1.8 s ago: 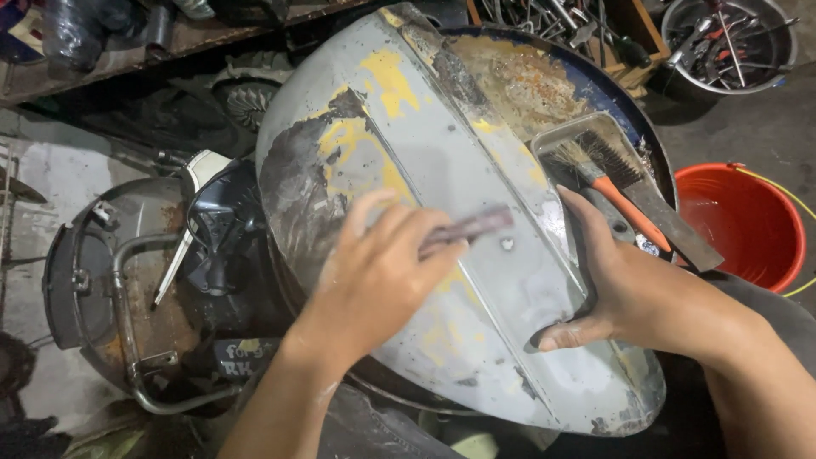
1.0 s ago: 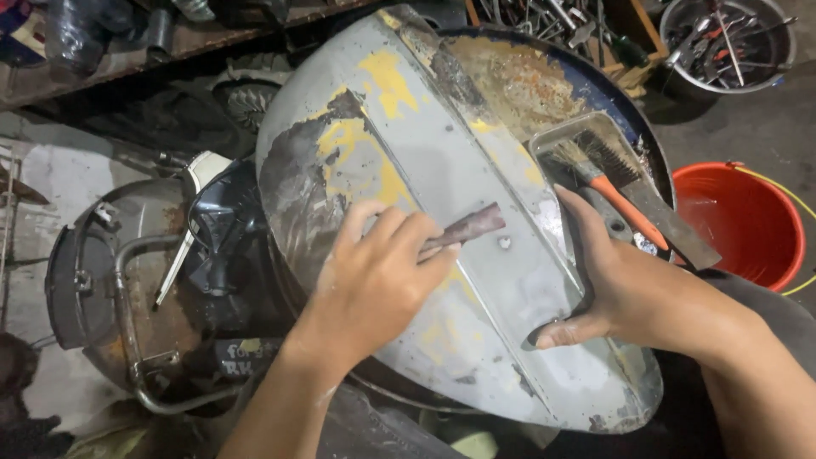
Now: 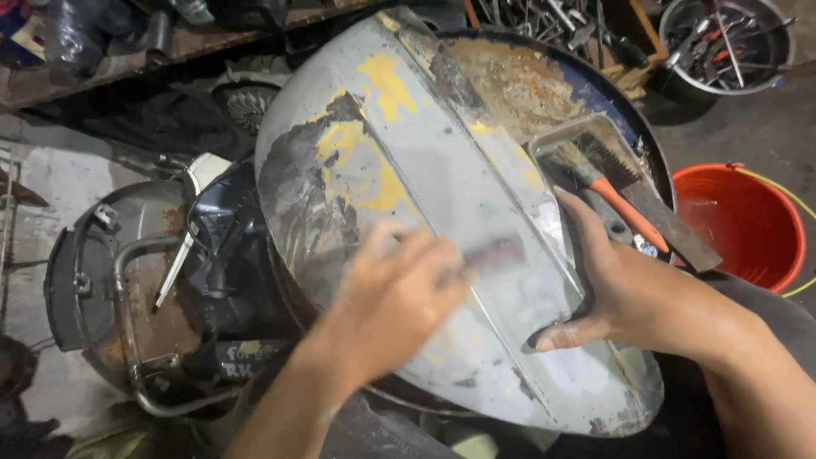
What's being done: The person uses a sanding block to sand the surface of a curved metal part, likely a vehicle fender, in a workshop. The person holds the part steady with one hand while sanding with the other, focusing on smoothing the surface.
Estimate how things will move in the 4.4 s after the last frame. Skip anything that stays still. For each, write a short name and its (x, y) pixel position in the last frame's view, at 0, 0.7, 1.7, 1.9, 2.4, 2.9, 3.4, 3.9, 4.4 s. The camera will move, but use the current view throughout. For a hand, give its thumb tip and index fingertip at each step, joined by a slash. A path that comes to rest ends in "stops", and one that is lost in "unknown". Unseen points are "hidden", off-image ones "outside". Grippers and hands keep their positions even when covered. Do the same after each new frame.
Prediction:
folded maroon sandpaper: (474, 261) (491, 275) (413, 159) (414, 161) (419, 174) (420, 185) (430, 195) (427, 187) (423, 175)
left hand: (455, 279)/(519, 244) (472, 298)/(489, 292) (398, 189)/(415, 187) (404, 184)/(416, 185) (405, 190)/(421, 202) (402, 200)/(424, 212) (414, 218)/(436, 230) (408, 211)/(429, 228) (390, 193)/(424, 204)
right hand: (534, 350)/(555, 197) (539, 353)/(557, 194) (530, 312)/(548, 194) (530, 313)/(546, 194) (530, 313)/(542, 197) (527, 310)/(532, 203) (528, 311)/(535, 203) (530, 302)/(537, 167) (519, 285)/(522, 153)

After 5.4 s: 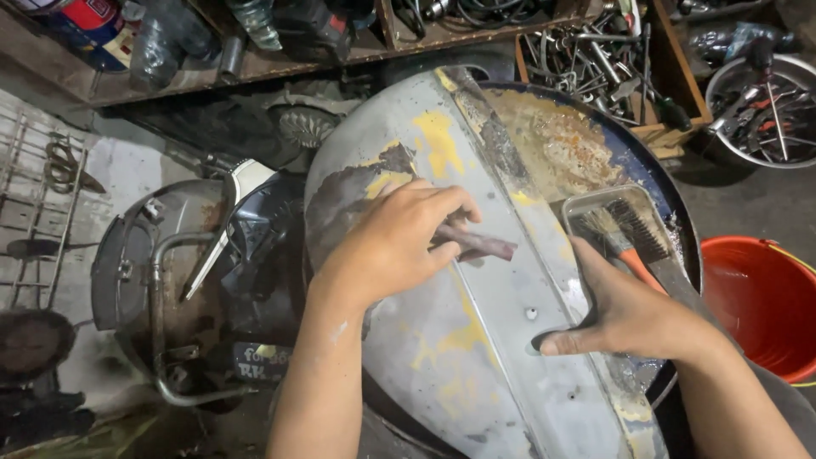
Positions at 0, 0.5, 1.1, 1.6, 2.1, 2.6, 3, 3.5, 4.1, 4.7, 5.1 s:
folded maroon sandpaper: (472, 241) (476, 257) (486, 281) (490, 282) (493, 285) (494, 292) (484, 266) (487, 268) (497, 288) (482, 257) (465, 230)
left hand: (449, 243)/(465, 230) (470, 261)/(480, 265) (467, 285)/(483, 287) (470, 285)/(486, 286) (467, 285)/(491, 284) (467, 291)/(487, 292) (464, 272)/(475, 263) (464, 271)/(478, 263) (462, 274)/(486, 281) (460, 259)/(468, 250) (445, 236)/(455, 228)

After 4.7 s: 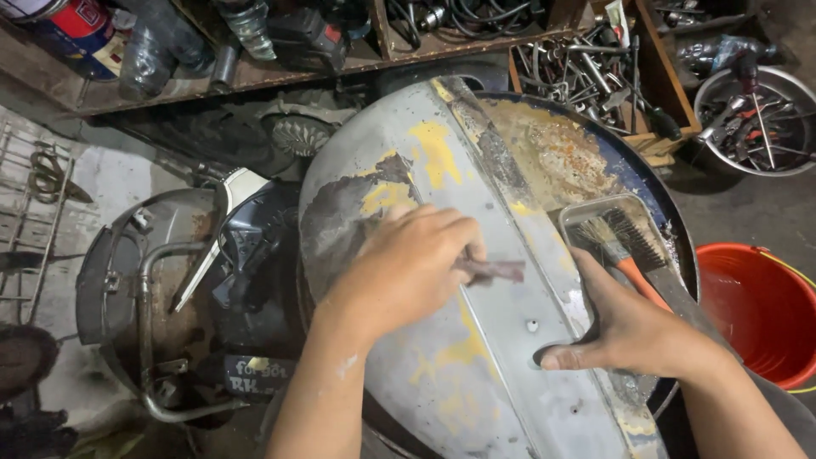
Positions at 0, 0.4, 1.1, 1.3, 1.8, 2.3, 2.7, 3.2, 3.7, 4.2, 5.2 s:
folded maroon sandpaper: (482, 268) (465, 240) (468, 249) (473, 262) (475, 265) (437, 193) (447, 215) (455, 234) (462, 245) (467, 254) (468, 249)
left hand: (459, 270)/(468, 261) (444, 247)/(454, 239) (444, 250)/(458, 253) (443, 261)/(459, 265) (457, 269)/(465, 266) (424, 201)/(433, 193) (424, 213)/(446, 216) (433, 235)/(452, 234) (439, 243)/(456, 242) (437, 251)/(459, 253) (442, 248)/(460, 250)

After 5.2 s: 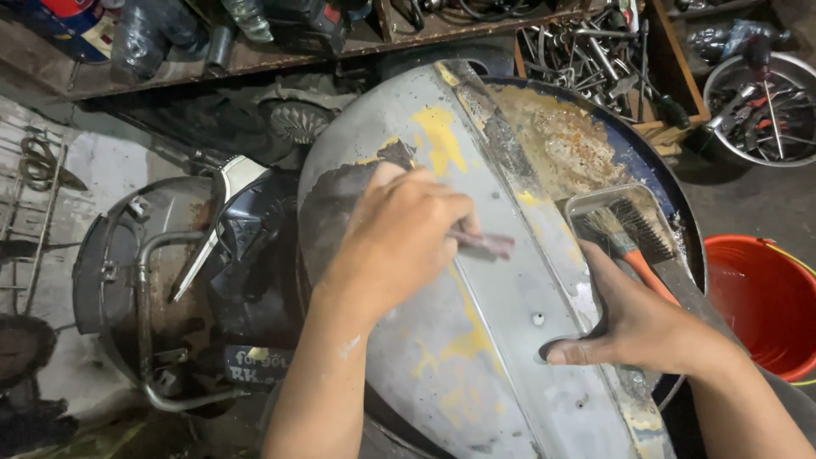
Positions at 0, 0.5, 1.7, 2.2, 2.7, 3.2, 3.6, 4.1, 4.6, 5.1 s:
folded maroon sandpaper: (474, 240) (479, 249) (476, 239) (478, 248) (477, 252) (478, 259) (469, 233) (467, 233) (472, 243) (472, 242)
left hand: (447, 238)/(467, 240) (455, 242)/(475, 250) (449, 235)/(470, 247) (451, 245)/(467, 251) (442, 250)/(465, 254) (445, 256)/(467, 262) (439, 240)/(459, 237) (439, 236)/(458, 236) (441, 247)/(458, 248) (439, 245)/(460, 242)

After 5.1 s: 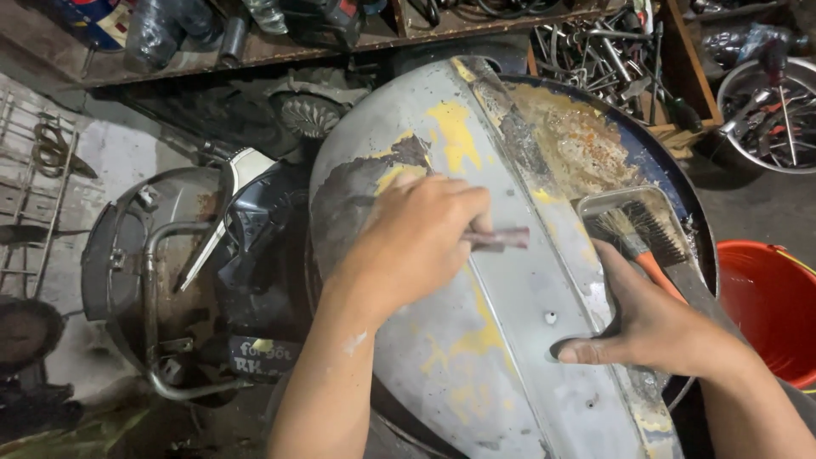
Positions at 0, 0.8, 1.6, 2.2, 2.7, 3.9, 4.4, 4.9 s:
folded maroon sandpaper: (488, 238) (491, 239) (498, 253) (503, 262) (496, 247) (506, 272) (500, 254) (492, 241)
left hand: (454, 240)/(476, 237) (448, 239)/(471, 244) (440, 249)/(479, 260) (446, 244)/(477, 276) (451, 241)/(481, 243) (462, 254)/(483, 277) (515, 253)/(486, 249) (442, 232)/(468, 238)

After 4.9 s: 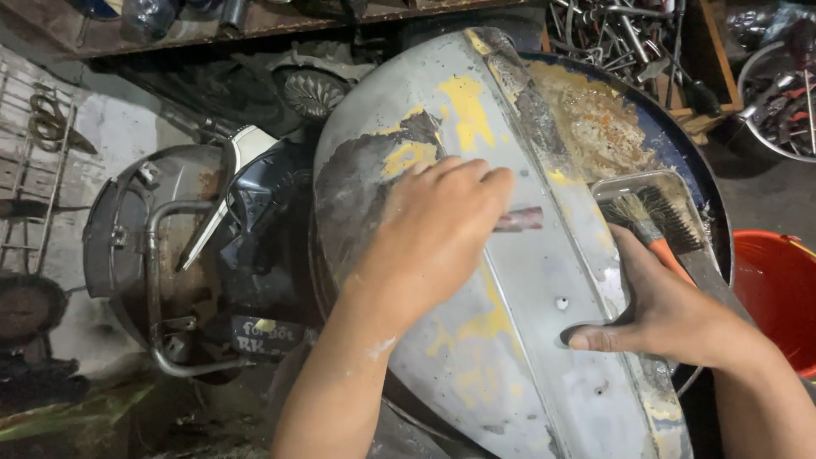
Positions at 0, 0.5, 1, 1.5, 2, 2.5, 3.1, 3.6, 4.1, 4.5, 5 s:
folded maroon sandpaper: (507, 221) (518, 240) (518, 246) (511, 232) (495, 193) (484, 173) (489, 184) (490, 213) (491, 169) (453, 159) (457, 163)
left hand: (455, 211)/(482, 217) (459, 223)/(495, 250) (468, 228)/(499, 243) (468, 220)/(495, 229) (450, 188)/(475, 192) (441, 168)/(460, 175) (454, 170)/(473, 185) (491, 200)/(484, 208) (445, 172)/(470, 171) (427, 193)/(458, 172) (462, 202)/(461, 180)

